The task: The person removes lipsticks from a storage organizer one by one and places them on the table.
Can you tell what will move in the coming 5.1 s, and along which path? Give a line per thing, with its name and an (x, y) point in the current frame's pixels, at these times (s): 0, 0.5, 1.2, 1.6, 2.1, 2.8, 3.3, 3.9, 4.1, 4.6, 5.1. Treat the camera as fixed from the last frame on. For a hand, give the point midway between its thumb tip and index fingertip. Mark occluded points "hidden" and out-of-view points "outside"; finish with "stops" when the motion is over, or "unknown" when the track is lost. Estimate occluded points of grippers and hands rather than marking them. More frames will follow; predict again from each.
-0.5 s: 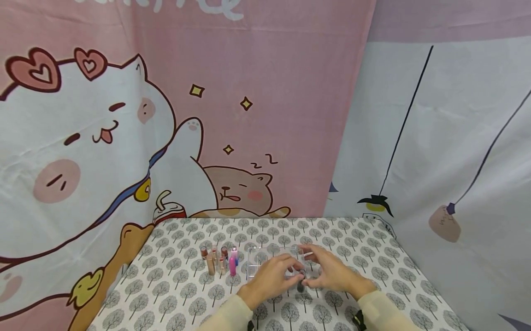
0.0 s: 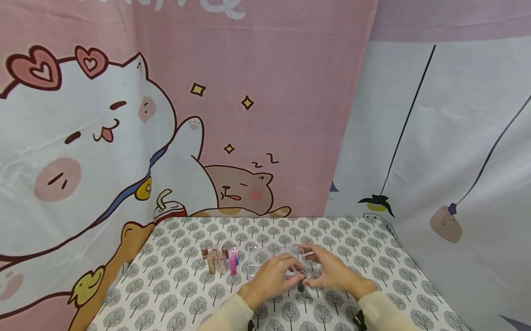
black lipstick tube: (300, 284) (301, 281) (298, 275) (294, 271) (280, 270) (266, 268) (256, 266) (247, 266) (244, 267) (235, 269) (226, 271)
left hand: (310, 274) (309, 273) (306, 268) (301, 266) (288, 262) (273, 260) (263, 258) (253, 259) (250, 260) (242, 260) (231, 264)

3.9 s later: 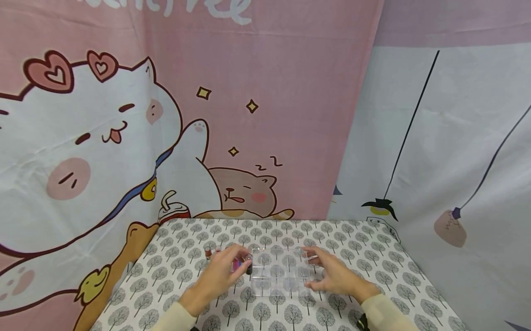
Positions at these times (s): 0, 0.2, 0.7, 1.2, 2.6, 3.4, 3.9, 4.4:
black lipstick tube: (250, 267) (246, 267) (238, 269) (229, 272) (204, 268) stops
left hand: (256, 260) (253, 261) (245, 261) (234, 265) (210, 262) (211, 260) (210, 259) (209, 255)

